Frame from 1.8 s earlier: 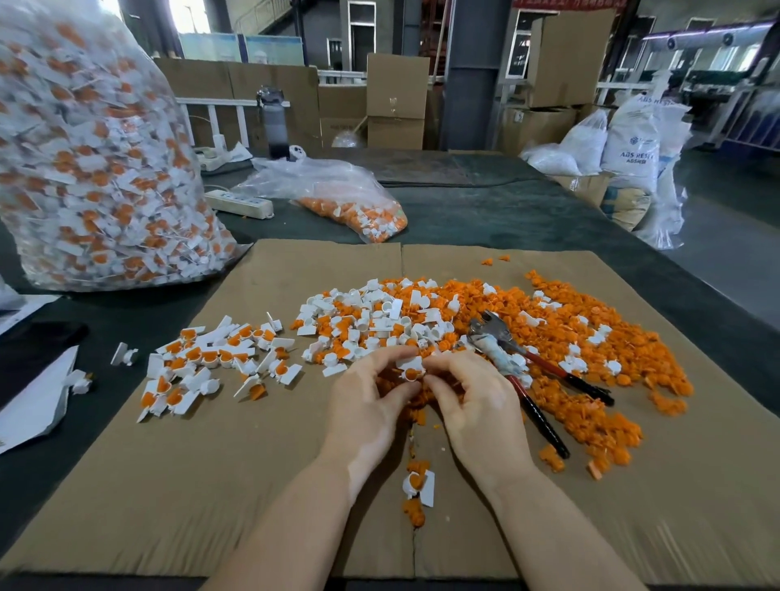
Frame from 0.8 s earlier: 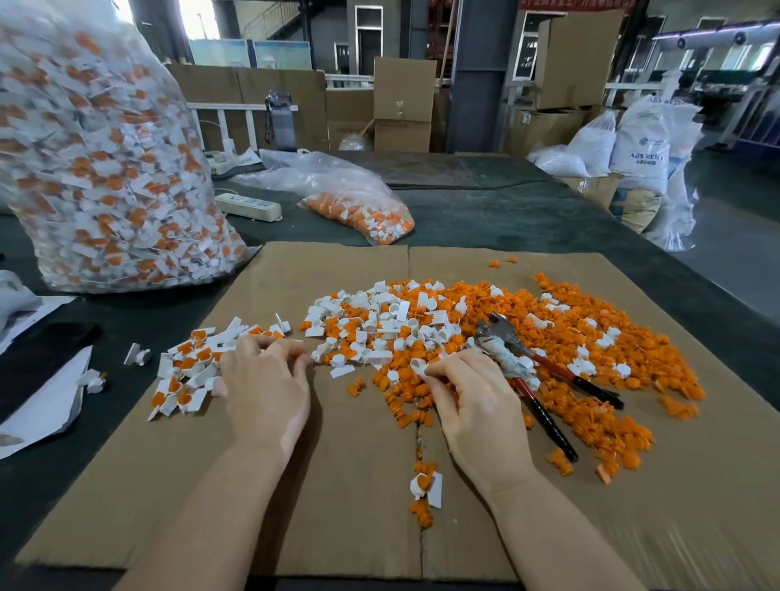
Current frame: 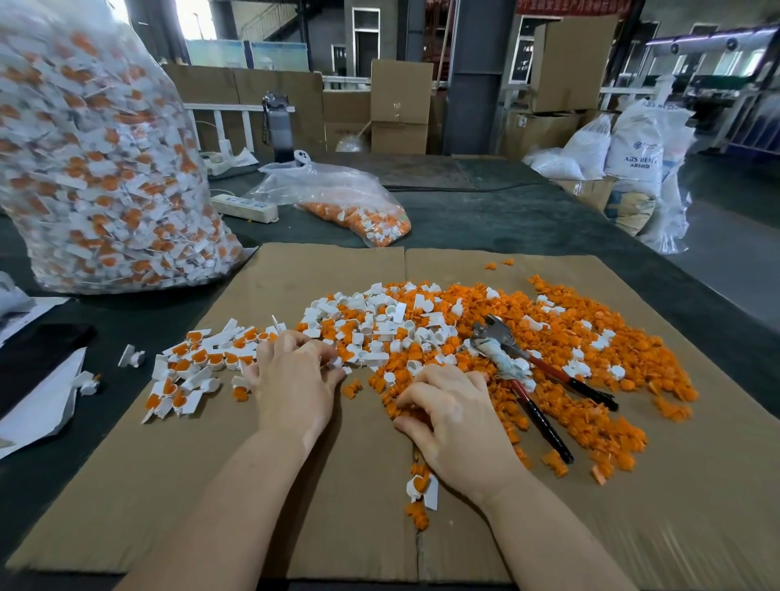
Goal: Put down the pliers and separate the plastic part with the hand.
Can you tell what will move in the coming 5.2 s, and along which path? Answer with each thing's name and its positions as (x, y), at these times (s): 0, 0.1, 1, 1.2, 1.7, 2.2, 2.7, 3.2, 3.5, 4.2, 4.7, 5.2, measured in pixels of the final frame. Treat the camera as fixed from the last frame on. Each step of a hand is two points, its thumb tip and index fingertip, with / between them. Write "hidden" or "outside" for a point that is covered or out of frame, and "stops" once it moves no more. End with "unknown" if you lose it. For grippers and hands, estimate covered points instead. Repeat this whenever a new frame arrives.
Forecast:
white and orange plastic part: hidden hidden (408, 363) (412, 365) (417, 370) (413, 369) (426, 380) (413, 374) (413, 374) (410, 374) stops
left hand: (341, 357)/(331, 340) (341, 356)/(332, 341) (415, 360)/(413, 344) (405, 360)/(408, 352) (413, 367)/(417, 360) (407, 368)/(410, 360) (424, 382)/(430, 378) (409, 373)/(415, 359) (409, 376)/(416, 360) (417, 376)/(418, 362) (415, 375)/(416, 361) (412, 371)/(413, 357)
right hand: (396, 421)/(402, 411) (399, 416)/(405, 407) (440, 370)/(426, 355) (438, 370)/(430, 358) (433, 375)/(424, 373) (428, 378)/(423, 379) (428, 385)/(430, 392) (424, 380)/(416, 354) (422, 379)/(413, 359) (422, 380)/(414, 363) (429, 373)/(432, 351) (505, 377)/(544, 367)

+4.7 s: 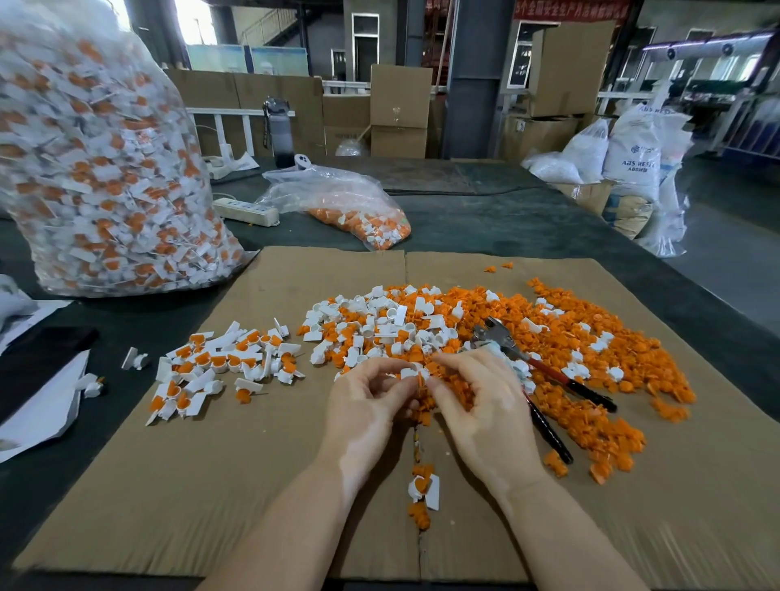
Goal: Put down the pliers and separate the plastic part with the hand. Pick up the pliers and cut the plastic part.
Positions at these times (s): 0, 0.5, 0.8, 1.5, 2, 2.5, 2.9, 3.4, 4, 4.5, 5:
pliers with red and black handles: (525, 364) (520, 366) (520, 349) (453, 364) (449, 361) (450, 366) (516, 354) (535, 367) stops
white and orange plastic part: (411, 374) (408, 371) (401, 360) (394, 330) (393, 328) (396, 337) (396, 356) (409, 363) (411, 372) (415, 377) (414, 379)
left hand: (416, 376)/(417, 363) (412, 372)/(414, 359) (407, 359)/(404, 347) (396, 331)/(395, 327) (395, 331)/(391, 323) (398, 340)/(395, 332) (391, 352)/(399, 333) (402, 359)/(408, 346) (422, 387)/(420, 356) stops
right hand: (430, 374)/(432, 353) (504, 379)/(543, 368) (508, 345)/(540, 339) (453, 360)/(468, 396) (437, 349)/(439, 377) (431, 359)/(457, 385) (495, 354)/(526, 352) (431, 378)/(423, 361) (425, 382)/(423, 372) (424, 385)/(426, 385) (424, 382)/(426, 384)

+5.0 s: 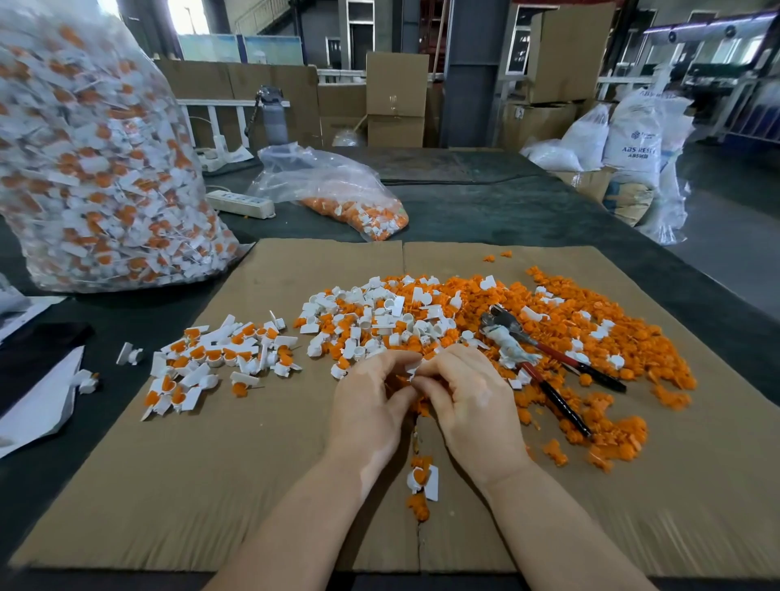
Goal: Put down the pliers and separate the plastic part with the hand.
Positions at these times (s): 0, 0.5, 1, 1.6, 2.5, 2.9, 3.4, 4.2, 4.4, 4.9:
left hand: (417, 379)/(422, 349) (304, 345)/(302, 334) (395, 379)/(384, 372) (391, 385)/(397, 372) (390, 392)/(395, 379) (389, 391)/(393, 376) (393, 387)/(417, 372) (338, 338)/(336, 329) (363, 335)/(346, 329) (405, 357)/(411, 362)
right hand: (422, 374)/(424, 375) (432, 380)/(423, 378) (427, 397)/(422, 398) (431, 390)/(426, 390) (432, 393)/(420, 392) (431, 396)/(419, 394) (407, 387)/(400, 371) (426, 370)/(423, 359) (434, 367)/(427, 350) (424, 367)/(424, 368)

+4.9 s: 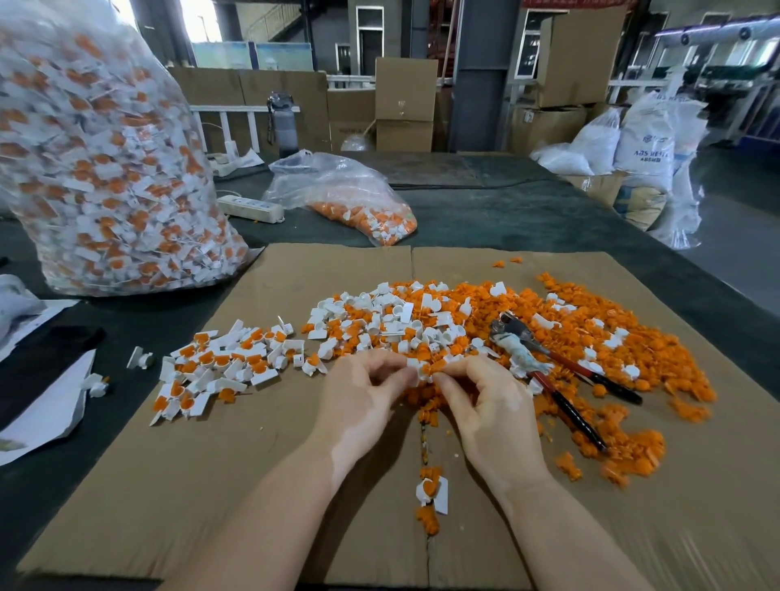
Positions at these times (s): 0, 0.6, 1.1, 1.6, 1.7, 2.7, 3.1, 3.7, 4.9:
white and orange plastic part: (420, 368) (421, 384) hidden hidden hidden hidden hidden hidden hidden
white and orange plastic part: hidden hidden hidden hidden hidden hidden (416, 358) (440, 371) (426, 368)
left hand: (415, 364)/(421, 369) (421, 381)/(431, 386) (380, 361)/(389, 351) (382, 378)/(395, 396) (391, 391)/(403, 411) (406, 346)/(420, 354) (412, 349)/(423, 349) (437, 374)/(442, 366) (427, 373)/(431, 354)
right hand: (434, 375)/(435, 376) (429, 392)/(441, 407) (432, 384)/(431, 401) (452, 402)/(437, 407) (441, 409)/(430, 410) (450, 370)/(440, 360) (455, 364)/(444, 344) (450, 378)/(452, 375) (436, 379)/(441, 383)

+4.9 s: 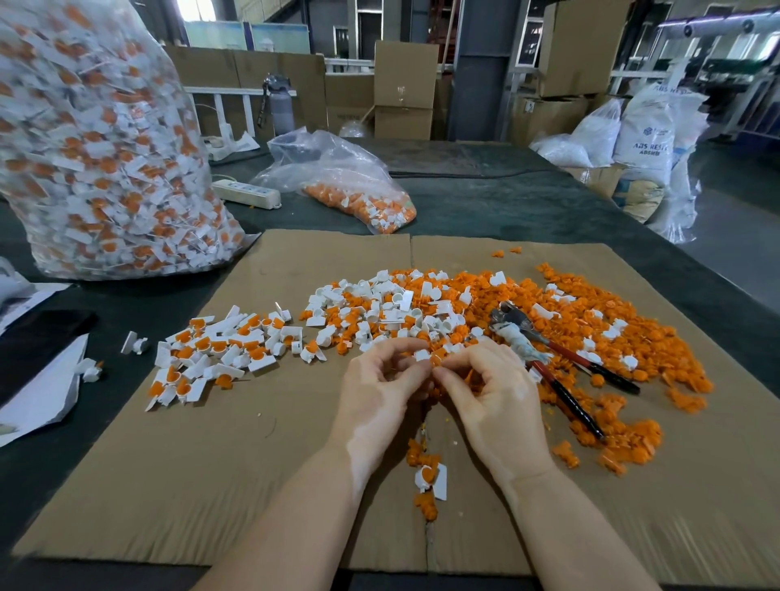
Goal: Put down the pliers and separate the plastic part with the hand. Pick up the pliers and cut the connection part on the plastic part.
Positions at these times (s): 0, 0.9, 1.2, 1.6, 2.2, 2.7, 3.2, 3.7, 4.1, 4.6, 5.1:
pliers with red and black handles: (545, 353) (545, 353) (545, 353) (539, 354) (479, 341) (460, 352) (457, 358) (536, 357) (548, 360) stops
white and orange plastic part: (427, 357) (425, 357) (423, 356) (423, 354) (411, 314) (401, 317) (397, 322) (406, 346) (415, 357) (424, 361) hidden
left hand: (428, 361)/(431, 342) (428, 362)/(433, 345) (428, 360)/(431, 345) (426, 356)/(430, 340) (417, 316)/(415, 305) (402, 316)/(398, 305) (399, 323)/(396, 311) (400, 342)/(403, 331) (411, 372)/(422, 340) (430, 373)/(437, 341) (369, 338)/(371, 330)
right hand: (436, 367)/(441, 372) (437, 366)/(428, 348) (456, 350)/(463, 329) (526, 365)/(566, 361) (467, 349)/(475, 378) (446, 359)/(461, 391) (432, 360)/(458, 386) (510, 358)/(554, 349) (425, 371)/(420, 365) (437, 369)/(434, 370) (446, 374)/(443, 370)

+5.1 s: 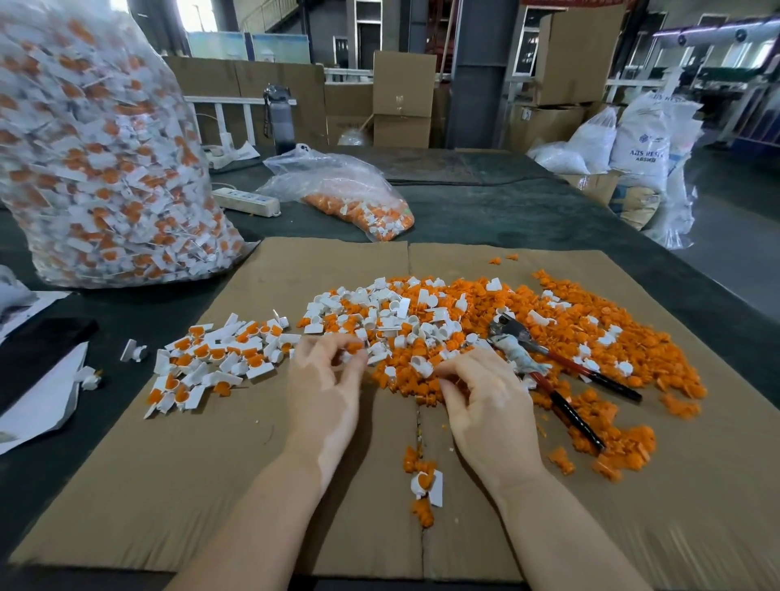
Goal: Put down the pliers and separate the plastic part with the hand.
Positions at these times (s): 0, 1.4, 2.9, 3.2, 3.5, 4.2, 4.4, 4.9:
pliers with red and black handles: (544, 366) (544, 366) (544, 366) (544, 366) (544, 366) (544, 366) (524, 354) (531, 349)
white and orange plastic part: hidden (389, 337) (431, 371) (416, 363) (418, 366) (416, 365) (415, 363) (407, 353)
left hand: (366, 345)/(368, 337) (393, 333)/(404, 324) (429, 376)/(435, 367) (416, 372)/(417, 349) (418, 376)/(427, 353) (424, 367)/(425, 354) (420, 365)/(422, 353) (415, 353)/(414, 342)
right hand: (443, 380)/(439, 377) (438, 375)/(432, 364) (435, 383)/(447, 397) (427, 373)/(431, 373) (426, 376)/(420, 350) (437, 366)/(441, 341) (518, 347)/(543, 334) (517, 345)/(552, 351)

